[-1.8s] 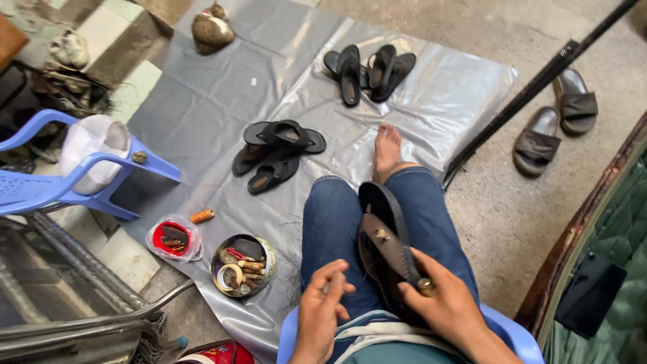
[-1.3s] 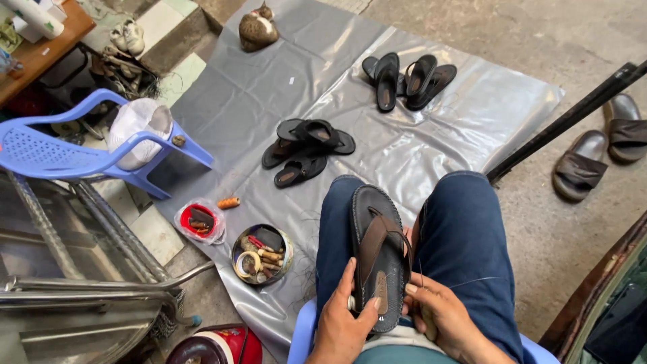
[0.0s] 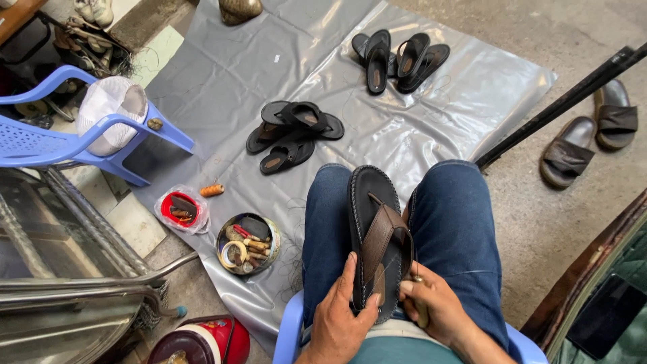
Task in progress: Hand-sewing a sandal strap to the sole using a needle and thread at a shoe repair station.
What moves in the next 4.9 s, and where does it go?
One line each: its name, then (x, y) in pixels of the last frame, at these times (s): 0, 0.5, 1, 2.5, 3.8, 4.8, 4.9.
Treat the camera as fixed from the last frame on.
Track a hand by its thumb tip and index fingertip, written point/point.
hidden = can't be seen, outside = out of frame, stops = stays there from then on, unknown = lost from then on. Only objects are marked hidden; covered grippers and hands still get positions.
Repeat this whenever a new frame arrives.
black sandal with brown strap: (379, 243) (404, 249) (396, 250) (386, 241) (389, 247) (394, 244) (394, 243)
wooden-handled sewing awl: (420, 301) (435, 300) (451, 289) (436, 269) (401, 249) (428, 241) (425, 244)
left hand: (376, 300)/(348, 255) (344, 280)/(341, 259) (400, 300)/(390, 281) (386, 298)/(380, 287) (309, 230)/(304, 215) (400, 266)/(394, 245) (395, 263)/(392, 237)
right hand: (401, 287)/(395, 277) (413, 302)/(429, 269) (427, 293)/(427, 270) (421, 270)/(415, 262) (407, 263)/(408, 266) (405, 247)/(407, 250) (404, 251)/(400, 248)

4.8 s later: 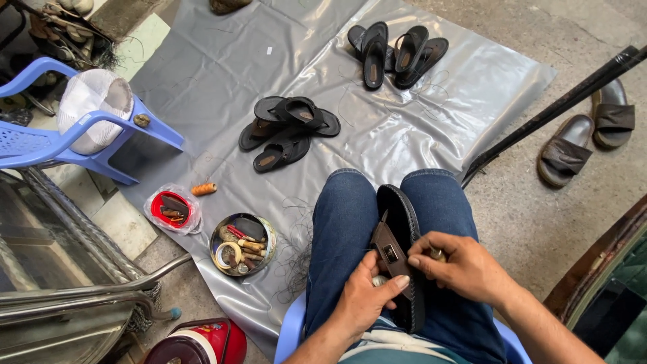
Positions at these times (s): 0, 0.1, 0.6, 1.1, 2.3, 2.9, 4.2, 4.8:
wooden-handled sewing awl: (436, 254) (433, 257) (419, 251) (434, 250) (431, 247) (426, 239) (441, 242) (487, 215)
left hand: (406, 280)/(398, 256) (401, 277)/(397, 247) (405, 277)/(404, 251) (405, 277)/(403, 253) (357, 259)/(354, 250) (389, 297)/(389, 290) (375, 269)/(376, 254) (307, 237)/(313, 227)
right hand: (411, 260)/(413, 263) (410, 265)/(406, 260) (412, 266)/(416, 273) (416, 259)/(404, 256) (425, 255)/(399, 242) (421, 251)/(396, 250) (417, 250)/(417, 256) (450, 216)/(432, 192)

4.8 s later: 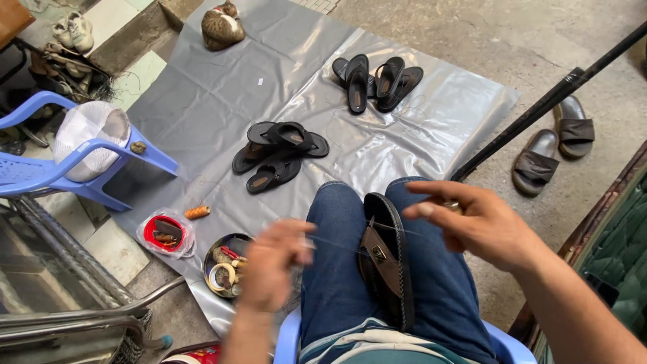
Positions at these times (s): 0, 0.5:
wooden-handled sewing awl: (451, 205) (645, 298)
thin sewing thread: (339, 245) (325, 272)
left hand: (298, 239)/(303, 229) (233, 289)/(224, 272)
right hand: (420, 208)/(405, 190) (608, 279)/(630, 279)

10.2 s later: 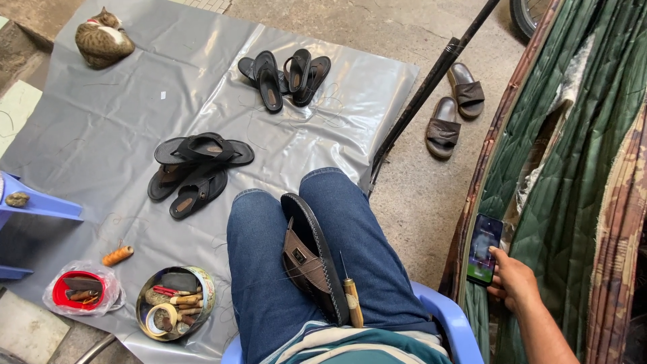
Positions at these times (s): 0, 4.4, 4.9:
right hand: (491, 248)/(492, 261) (492, 254)/(492, 252) (487, 248)/(487, 248)

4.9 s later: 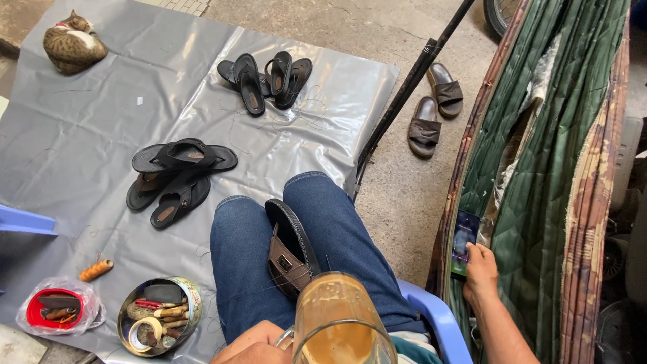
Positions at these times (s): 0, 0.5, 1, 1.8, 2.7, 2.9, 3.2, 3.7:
right hand: (469, 244)/(470, 245) (461, 243)/(468, 241) (459, 242)/(469, 241) (481, 254)/(488, 242) (479, 218)/(482, 227) (476, 246)/(477, 225) (479, 261)/(479, 241) (468, 270)/(477, 253)

